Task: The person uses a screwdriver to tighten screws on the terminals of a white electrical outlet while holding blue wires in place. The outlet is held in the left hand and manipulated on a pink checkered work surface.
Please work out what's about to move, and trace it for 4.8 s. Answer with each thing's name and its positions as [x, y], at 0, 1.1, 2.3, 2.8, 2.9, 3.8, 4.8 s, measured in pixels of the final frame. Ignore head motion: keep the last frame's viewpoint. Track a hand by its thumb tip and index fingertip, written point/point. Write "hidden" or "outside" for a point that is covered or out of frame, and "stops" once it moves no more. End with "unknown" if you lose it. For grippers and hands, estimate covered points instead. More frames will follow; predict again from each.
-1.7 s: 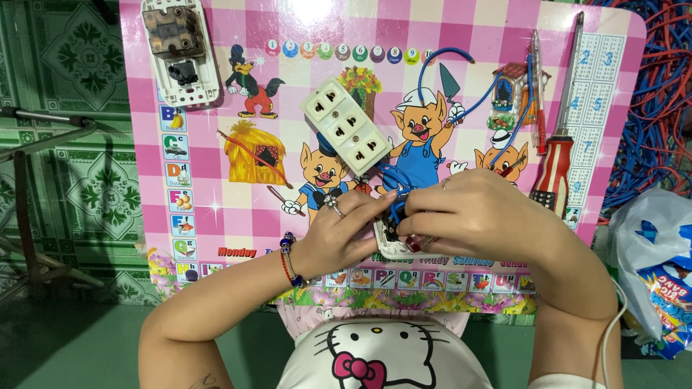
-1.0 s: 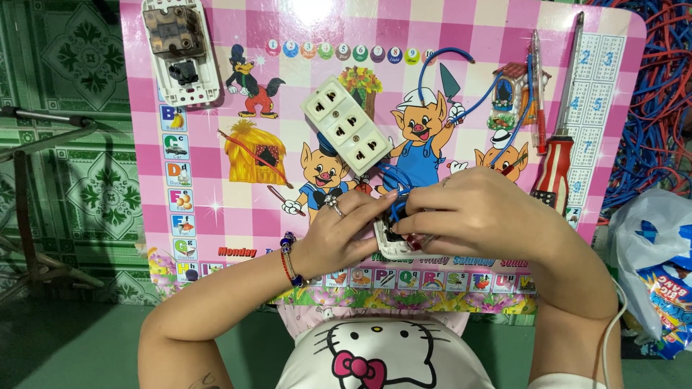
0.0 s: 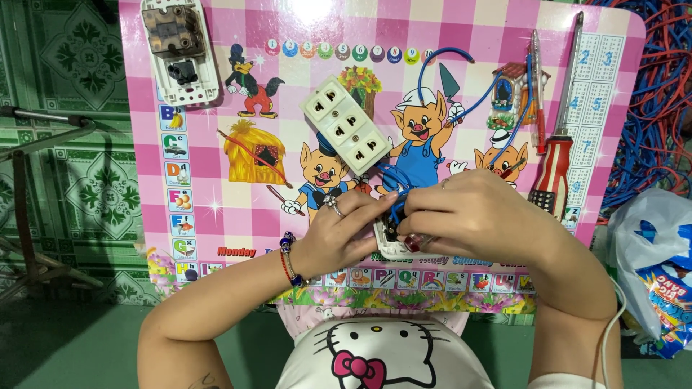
clear and red tester screwdriver: [412, 242] [411, 240] [462, 228] [546, 260] [537, 258] [521, 251] [488, 289]
right hand: [406, 234]/[410, 230] [408, 235]/[409, 230] [429, 231]/[442, 196] [585, 294]/[619, 261] [573, 314]/[554, 299] [572, 292]/[537, 243] [461, 280]/[465, 274]

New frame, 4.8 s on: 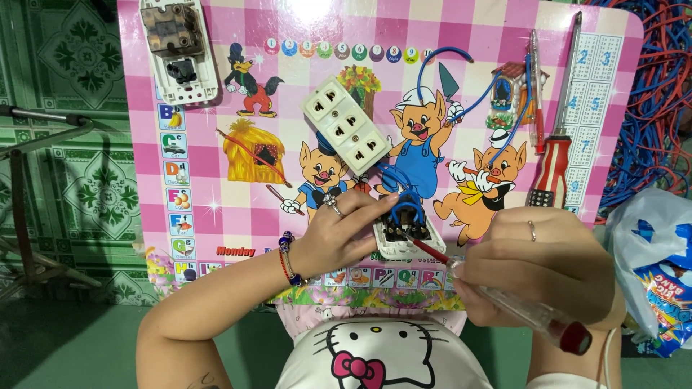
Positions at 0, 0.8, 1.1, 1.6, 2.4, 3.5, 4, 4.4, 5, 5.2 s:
clear and red tester screwdriver: [487, 289] [476, 292] [471, 292] [530, 279] [477, 282] [454, 288] [444, 289] [438, 280] [438, 284] [459, 290]
right hand: [460, 279]/[464, 274] [441, 278]/[449, 273] [429, 299]/[447, 272] [503, 286]/[622, 305] [451, 280]/[460, 266] [444, 314]/[510, 347] [464, 338]/[497, 346] [477, 323]/[428, 263] [472, 326]/[433, 269] [460, 331]/[533, 359]

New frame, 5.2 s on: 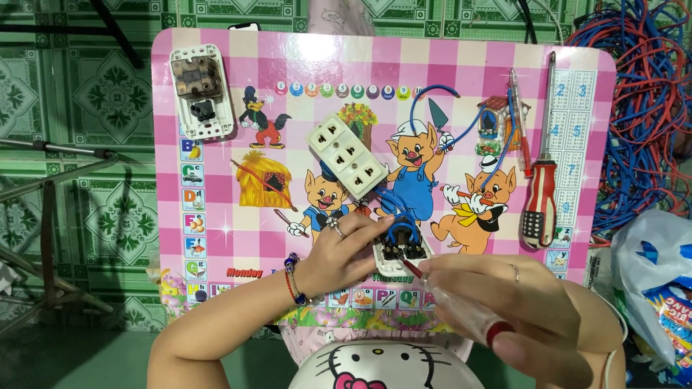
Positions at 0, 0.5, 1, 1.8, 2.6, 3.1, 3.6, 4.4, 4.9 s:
clear and red tester screwdriver: [447, 296] [436, 288] [426, 305] [426, 310] [439, 292] [432, 298] [427, 302] [434, 297] [502, 212]
right hand: [452, 338]/[504, 351] [468, 327]/[466, 310] [455, 353]/[403, 286] [455, 373]/[412, 301] [478, 333]/[420, 275] [465, 340]/[414, 280] [445, 345]/[430, 306] [466, 339]/[424, 284] [577, 261]/[580, 213]

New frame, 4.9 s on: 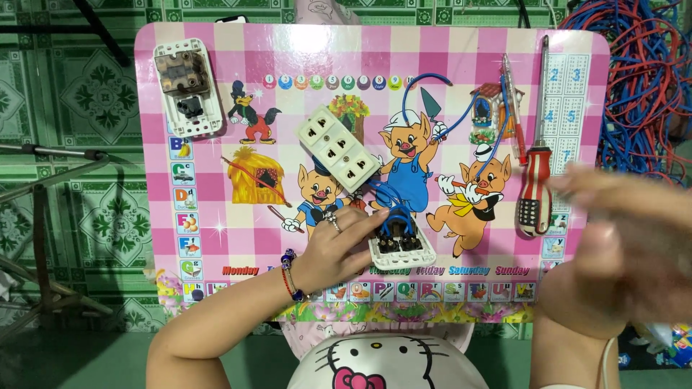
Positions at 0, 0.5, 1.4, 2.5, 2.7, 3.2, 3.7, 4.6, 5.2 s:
clear and red tester screwdriver: [499, 203] [539, 152] [487, 210] [428, 254] [422, 250] [422, 249] [422, 247] [430, 247] [554, 292]
right hand: [574, 250]/[576, 201] [483, 139]/[496, 134] [466, 213]/[469, 200] [430, 255]/[422, 247] [427, 245]/[414, 244] [436, 244]/[411, 240] [423, 244]/[409, 238] [420, 237]/[412, 238] [539, 320]/[538, 257]

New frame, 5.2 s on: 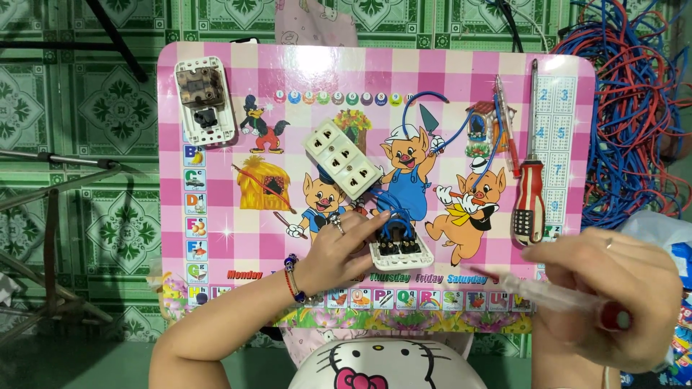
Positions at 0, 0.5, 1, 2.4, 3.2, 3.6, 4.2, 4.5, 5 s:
clear and red tester screwdriver: [546, 294] [555, 331] [494, 330] [473, 298] [481, 310] [470, 303] [465, 290] [486, 309] [479, 305]
right hand: [532, 321]/[531, 260] [548, 344]/[597, 365] [513, 345]/[485, 325] [469, 308]/[459, 292] [474, 319]/[475, 311] [480, 316]/[470, 304] [483, 326]/[479, 311] [489, 327]/[493, 325] [484, 337]/[483, 320]

